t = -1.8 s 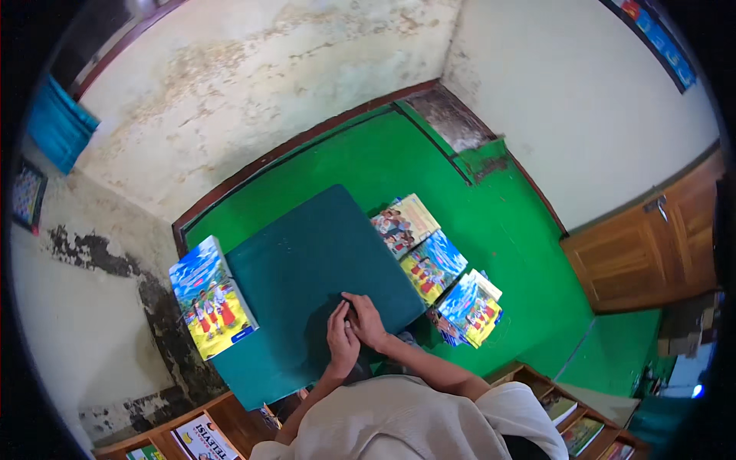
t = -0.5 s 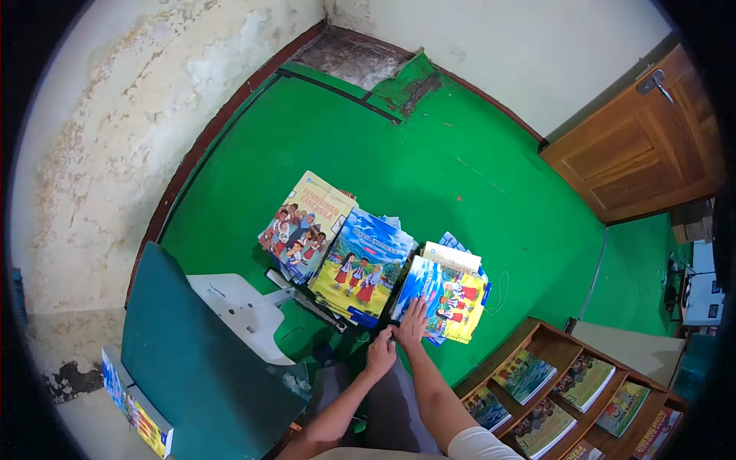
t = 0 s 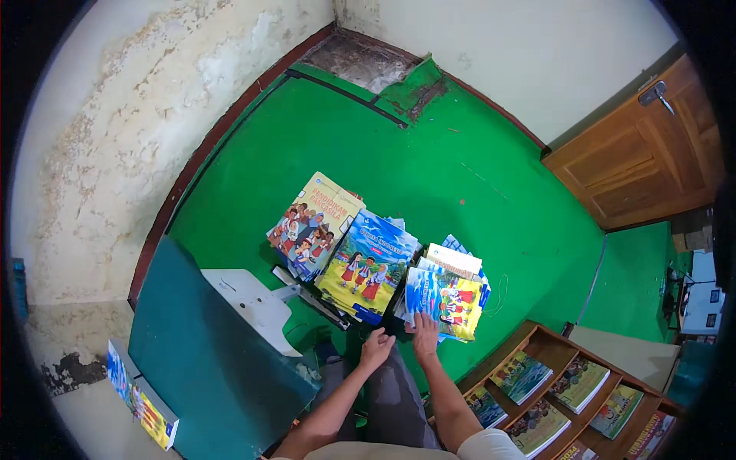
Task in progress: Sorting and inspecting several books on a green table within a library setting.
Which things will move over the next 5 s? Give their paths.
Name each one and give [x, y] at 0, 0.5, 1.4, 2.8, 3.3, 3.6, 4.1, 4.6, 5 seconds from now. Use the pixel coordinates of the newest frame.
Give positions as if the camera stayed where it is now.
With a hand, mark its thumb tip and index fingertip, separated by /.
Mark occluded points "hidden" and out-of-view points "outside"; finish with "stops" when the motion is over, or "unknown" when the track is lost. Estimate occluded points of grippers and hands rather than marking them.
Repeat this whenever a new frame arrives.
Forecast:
blue and yellow Bahasa Indonesia textbook: [442, 302] [427, 324] [272, 371] [205, 387] [211, 383] stops
blue and yellow Bahasa Indonesia textbook: hidden [446, 303] [446, 303] [446, 303] [446, 303] [446, 303] [440, 297] [427, 304] [409, 345]
left hand: [392, 340]/[382, 331] [407, 330]/[397, 312] [272, 409]/[282, 384] [229, 402]/[211, 398] [384, 376]/[378, 361] [409, 336]/[407, 321] [404, 332]/[399, 320] [433, 339]/[422, 311] [403, 349]/[401, 328]
right hand: [415, 328]/[418, 313] [410, 376]/[408, 353] [331, 323]/[330, 322] [253, 369]/[232, 355] [365, 333]/[365, 322] [404, 305]/[409, 290] [409, 314]/[415, 300] [421, 305]/[430, 292] [431, 320]/[447, 289]

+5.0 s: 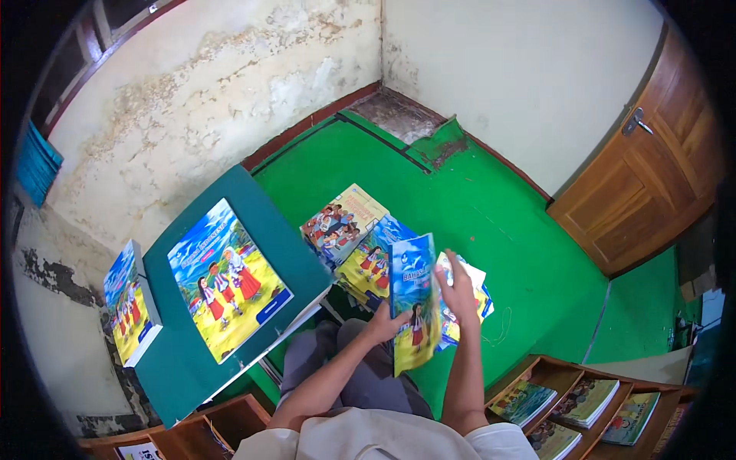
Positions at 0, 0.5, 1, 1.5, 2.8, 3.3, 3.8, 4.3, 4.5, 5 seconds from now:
blue and yellow Bahasa Indonesia textbook: [414, 304] [382, 305] [228, 275] [213, 282] [225, 276] stops
blue and yellow Bahasa Indonesia textbook: [450, 313] [450, 313] [450, 313] [450, 313] [450, 313] [450, 313] [446, 303] [441, 297] [437, 291] [400, 277]
left hand: [407, 315]/[407, 296] [354, 304]/[348, 283] [208, 298]/[184, 279] [229, 327]/[203, 306] [304, 359]/[302, 340] [411, 323]/[415, 309] [404, 326]/[406, 315] [410, 333]/[407, 314] [436, 329]/[428, 300] [413, 319]/[408, 292]
right hand: [435, 270]/[451, 253] [443, 279]/[439, 262] [266, 222]/[265, 211] [284, 285]/[280, 255] [322, 309]/[312, 292] [408, 315]/[415, 299] [412, 314]/[422, 297] [427, 303]/[434, 290] [440, 291]/[447, 278] [390, 303]/[397, 278]

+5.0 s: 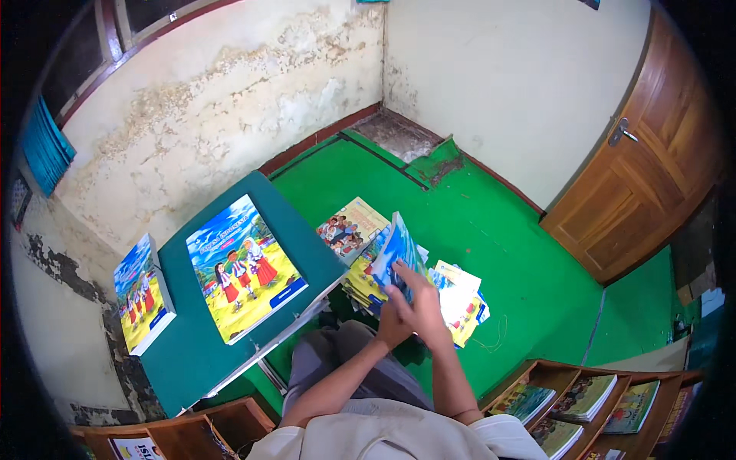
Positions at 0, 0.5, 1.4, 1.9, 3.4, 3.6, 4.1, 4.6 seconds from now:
blue and yellow Bahasa Indonesia textbook: [401, 270] [391, 310] [245, 255] [233, 267] [239, 267] stops
blue and yellow Bahasa Indonesia textbook: [452, 307] [452, 307] [452, 307] [452, 307] [452, 307] [443, 304] [450, 302] [419, 281]
left hand: [413, 312]/[407, 288] [367, 338]/[374, 304] [234, 294]/[222, 274] [236, 315]/[222, 298] [411, 336]/[411, 328] [409, 338]/[408, 331] [413, 320]/[408, 326] [411, 283]/[416, 286]
right hand: [393, 290]/[399, 268] [443, 297]/[431, 291] [284, 241]/[287, 222] [284, 266]/[283, 246] [406, 330]/[421, 310] [410, 324]/[422, 305] [430, 321]/[436, 305] [408, 316]/[411, 294]

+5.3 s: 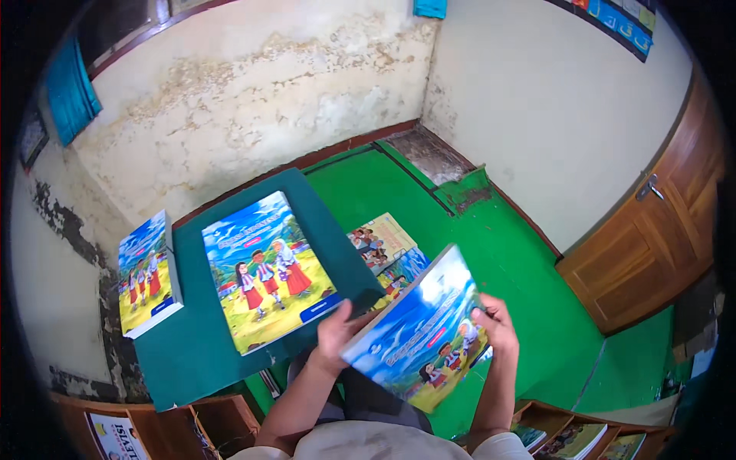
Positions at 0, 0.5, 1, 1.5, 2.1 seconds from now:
blue and yellow Bahasa Indonesia textbook: [423, 331] [290, 282] [277, 276] [269, 270] [242, 290]
left hand: [368, 326]/[397, 306] [271, 296]/[241, 271] [265, 290]/[226, 280] [245, 276]/[237, 276] [225, 309]/[212, 293]
right hand: [473, 314]/[465, 305] [337, 232]/[336, 226] [322, 266]/[338, 243] [315, 263]/[333, 249] [296, 252]/[296, 235]

